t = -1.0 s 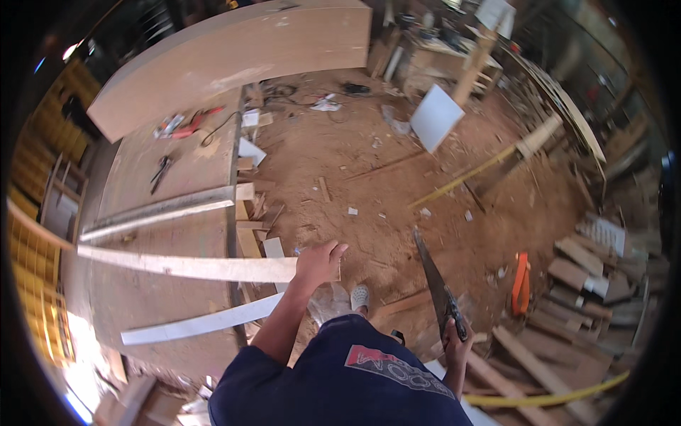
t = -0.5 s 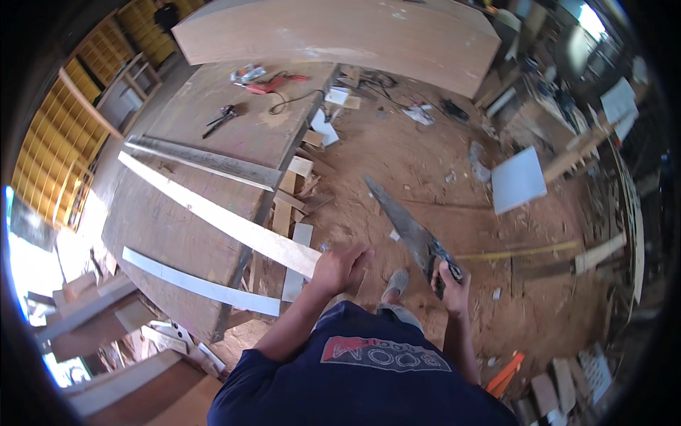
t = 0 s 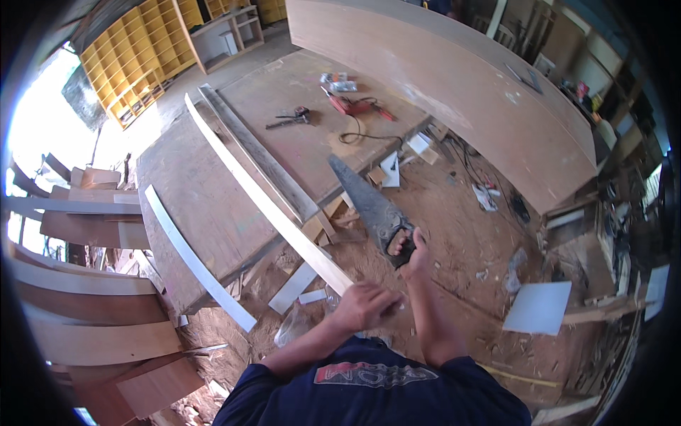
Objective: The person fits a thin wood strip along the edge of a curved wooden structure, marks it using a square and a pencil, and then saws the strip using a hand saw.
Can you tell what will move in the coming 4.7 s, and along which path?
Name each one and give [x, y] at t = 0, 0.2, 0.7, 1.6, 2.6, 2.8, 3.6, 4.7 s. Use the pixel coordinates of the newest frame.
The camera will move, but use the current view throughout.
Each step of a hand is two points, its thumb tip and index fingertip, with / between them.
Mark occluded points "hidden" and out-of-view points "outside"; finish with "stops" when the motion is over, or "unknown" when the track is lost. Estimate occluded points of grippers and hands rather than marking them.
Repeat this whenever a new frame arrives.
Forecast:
long pale wood strip: [261, 200] [261, 167] [280, 142] [349, 171] [437, 116] [454, 97] [457, 66] [503, 82]
hand saw with black handle: [373, 211] [331, 187] [301, 172] [301, 172] [301, 172] [301, 172] [301, 172] hidden
left hand: [395, 301]/[396, 297] [426, 271]/[427, 263] [422, 222]/[421, 215] [288, 165]/[296, 168] [413, 73]/[410, 68] [444, 62]/[436, 54] [451, 50]/[446, 57] [464, 57]/[465, 55]
right hand: [418, 228]/[406, 233] [369, 193]/[359, 198] [393, 195]/[368, 217] [535, 253]/[536, 256] [562, 272]/[559, 272] [571, 268]/[568, 272] [612, 209]/[615, 206] [595, 184]/[595, 187]

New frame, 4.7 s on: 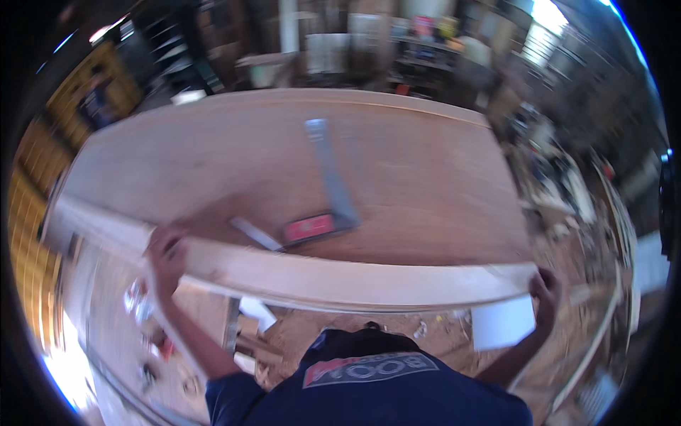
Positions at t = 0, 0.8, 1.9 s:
long pale wood strip: [261, 273] [365, 282] [390, 285]
left hand: [183, 245]/[182, 236] [159, 232]/[160, 233] [417, 315]/[423, 279]
right hand: [536, 275]/[535, 270] [530, 281]/[525, 278] [522, 287]/[520, 278]

